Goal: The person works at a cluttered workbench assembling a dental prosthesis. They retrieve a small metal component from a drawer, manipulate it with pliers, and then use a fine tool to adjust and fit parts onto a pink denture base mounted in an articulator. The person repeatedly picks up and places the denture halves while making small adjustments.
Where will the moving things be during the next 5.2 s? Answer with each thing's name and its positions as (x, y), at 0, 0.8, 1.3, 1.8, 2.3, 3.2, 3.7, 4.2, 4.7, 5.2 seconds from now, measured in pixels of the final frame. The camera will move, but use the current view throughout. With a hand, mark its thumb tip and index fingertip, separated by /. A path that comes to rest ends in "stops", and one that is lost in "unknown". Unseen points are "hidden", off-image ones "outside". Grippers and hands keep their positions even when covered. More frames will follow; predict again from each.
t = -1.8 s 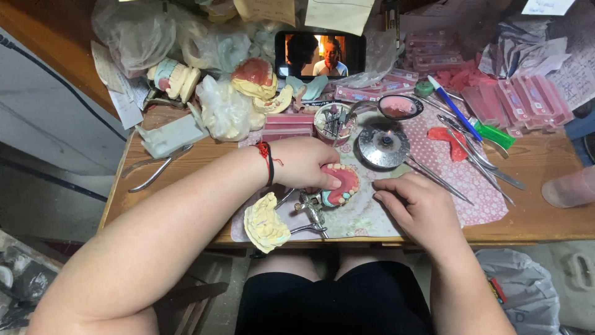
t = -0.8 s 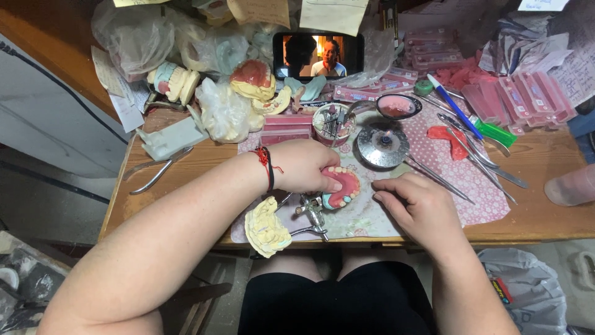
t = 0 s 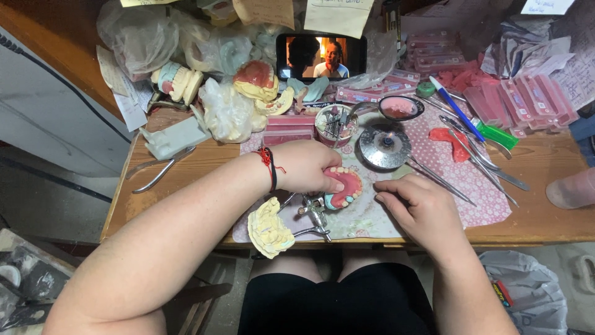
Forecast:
metal articulator with dental casts and pink denture: (311, 213) (318, 213) (342, 200) (341, 200) (329, 200) (316, 202) stops
wooden drawer with wire and small tools: hidden hidden hidden hidden hidden hidden hidden (268, 265) (263, 256) (259, 277)
wooden drawer with scissors and large tools: hidden hidden hidden hidden hidden hidden (444, 247) (468, 255) (487, 317) (470, 323)
left hand: (341, 187)/(327, 180) (339, 182)/(335, 171) (349, 161)/(337, 150) (345, 158)/(334, 150) (348, 164)/(344, 156) (352, 187)/(351, 181) (322, 201)/(319, 151) (300, 236)/(277, 168) (270, 275)/(261, 259) (276, 322)/(272, 306)
right hand: (379, 193)/(376, 187) (382, 192)/(377, 187) (372, 172)/(365, 166) (369, 169)/(364, 167) (454, 170)/(453, 170) (487, 189)/(471, 183) (523, 243)/(520, 250) (475, 277)/(470, 265) outside (454, 318)/(473, 302)

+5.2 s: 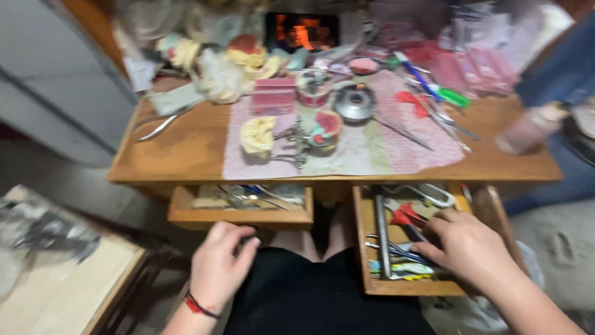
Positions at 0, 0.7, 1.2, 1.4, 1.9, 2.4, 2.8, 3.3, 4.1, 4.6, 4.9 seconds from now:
wooden drawer with wire and small tools: (242, 205) (230, 237) stops
red and black wire cutters: (409, 219) (423, 219) (372, 203) (303, 175) (322, 155) (318, 161) (283, 188) (293, 170) (320, 158) (329, 147) (322, 156)
coil of metal wire: hidden (241, 212) (218, 208) (233, 213) (268, 216) (260, 217) (239, 234) (258, 228) (266, 208) (276, 209) (271, 210)
left hand: (255, 242)/(253, 231) (220, 236)/(212, 236) (183, 213)/(182, 215) (217, 219)/(215, 216) (211, 240)/(217, 207) (200, 229)/(211, 213) (186, 244)/(213, 251) (210, 229)/(246, 242) (225, 211)/(223, 214) (243, 237)/(253, 226) (233, 207)/(236, 199)
right hand: (413, 247)/(431, 235) (433, 244)/(438, 230) (366, 231)/(358, 205) (298, 213)/(293, 191) (312, 186)/(309, 178) (310, 196)/(301, 183) (278, 227)/(268, 203) (288, 206)/(284, 207) (306, 195)/(294, 182) (313, 184)/(313, 192) (308, 195)/(303, 193)

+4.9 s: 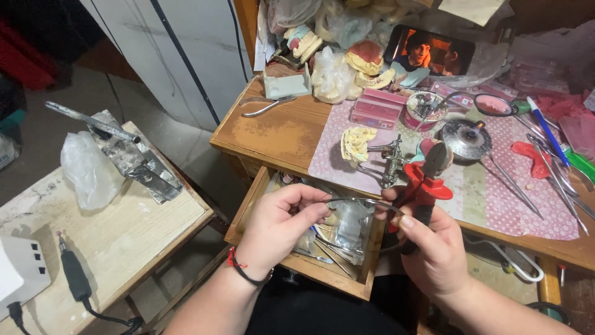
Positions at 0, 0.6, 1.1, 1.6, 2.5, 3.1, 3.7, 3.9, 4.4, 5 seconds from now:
wooden drawer with scissors and large tools: (504, 286) (504, 286) (504, 286) (504, 286) (504, 286) (504, 286) (504, 286) (504, 286) (504, 286) (537, 291)
red and black wire cutters: (427, 187) (430, 201) (348, 241) (350, 238) (347, 237) (348, 254) (345, 259) (363, 264) (505, 280) (500, 270)
coil of metal wire: (360, 223) (312, 203) (284, 213) (282, 208) (280, 207) (282, 195) (293, 212) (272, 208) (306, 210) (306, 210)
left hand: (326, 208)/(329, 200) (276, 207)/(294, 209) (308, 235)/(318, 213) (315, 241)/(327, 219) (313, 241)/(326, 220) (323, 249)/(324, 249) (318, 248)/(325, 254) (297, 244)/(300, 248) (323, 247)/(311, 246) (282, 233)/(278, 236)
right hand: (403, 221)/(397, 218) (400, 228)/(401, 225) (379, 271)/(337, 244) (379, 266)/(351, 259) (379, 266)/(351, 260) (361, 260)/(343, 225) (363, 267)/(354, 247) (385, 272)/(373, 259) (500, 311)/(515, 293) outside/(554, 295)

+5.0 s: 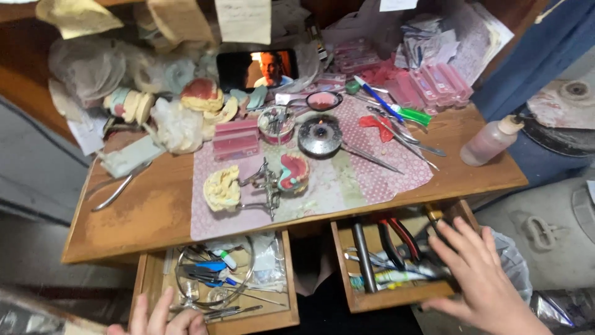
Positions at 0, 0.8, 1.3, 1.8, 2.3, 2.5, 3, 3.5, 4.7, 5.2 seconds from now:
short piece of wire: hidden hidden hidden hidden hidden hidden hidden hidden (299, 253) (282, 244)
red wax piece: (377, 126) (377, 126) (376, 126) (390, 58) hidden hidden hidden hidden hidden hidden
steel bending pliers: (395, 119) (395, 119) (395, 119) (395, 119) (395, 119) (389, 121) (425, 96) (401, 158) (322, 244) (310, 251)
right hand: (426, 307)/(433, 238) (409, 131)/(409, 130) (374, 116)/(368, 115) (401, 56)/(397, 60) (390, 119)/(407, 123) (403, 130)/(411, 141) (427, 115)/(427, 119) (390, 188)/(383, 199) (310, 254)/(306, 249) (312, 261)/(290, 257)

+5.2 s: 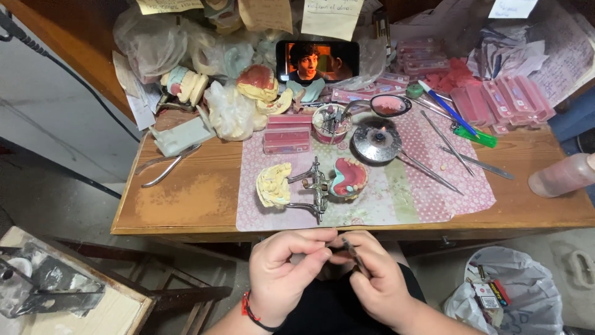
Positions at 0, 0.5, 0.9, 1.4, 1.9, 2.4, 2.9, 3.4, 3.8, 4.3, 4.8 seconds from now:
short piece of wire: (333, 248) (338, 253) (340, 256) (348, 260) (348, 267) (351, 274) (352, 269) (352, 269) (353, 267) (353, 265) (343, 255)
steel bending pliers: (355, 257) (353, 262) (355, 263) (360, 268) (359, 270) (359, 275) (358, 269) (360, 270) (360, 268) (360, 267) (355, 260)
left hand: (327, 250)/(323, 251) (334, 257)/(330, 257) (337, 258)/(333, 261) (344, 265)/(347, 260) (344, 268)/(346, 268) (346, 273)/(348, 272) (348, 270)/(351, 270) (346, 269)/(348, 271) (348, 268)/(351, 270) (350, 267)/(352, 268) (340, 260)/(343, 257)
right hand: (357, 268)/(335, 261) (357, 266)/(338, 266) (356, 264)/(339, 270) (355, 266)/(348, 283) (349, 267)/(347, 283) (349, 272)/(347, 286) (348, 266)/(345, 267) (351, 266)/(350, 283) (350, 264)/(350, 274) (353, 261)/(353, 274) (351, 263)/(338, 262)

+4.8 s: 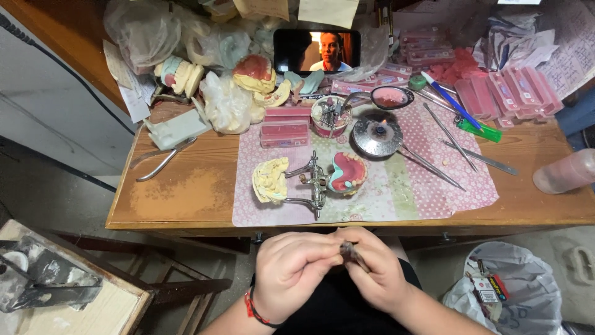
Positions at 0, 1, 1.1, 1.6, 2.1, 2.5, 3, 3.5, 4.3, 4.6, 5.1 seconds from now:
short piece of wire: (342, 251) (340, 248) (333, 243) (328, 239) (329, 238) (328, 237) (328, 239) (328, 238) (332, 247) (329, 245) (329, 239)
steel bending pliers: (354, 256) (373, 229) (367, 239) (346, 252) (347, 252) (346, 252) (349, 249) (347, 252) (349, 261) (346, 259) (345, 253)
left hand: (338, 257)/(341, 253) (341, 254)/(334, 253) (330, 248)/(325, 248) (325, 242)/(323, 242) (325, 240)/(322, 241) (324, 241)/(321, 240) (337, 255)/(333, 234) (333, 243)/(338, 235) (333, 254)/(334, 245) (326, 248)/(327, 246) (324, 241)/(324, 244)
right hand: (350, 259)/(337, 258) (352, 262)/(345, 252) (351, 268)/(341, 256) (361, 285)/(324, 261) (359, 279)/(332, 270) (357, 277)/(331, 269) (359, 268)/(342, 271) (358, 271)/(340, 275) (356, 277)/(343, 289) (355, 273)/(339, 282) (351, 263)/(337, 269)

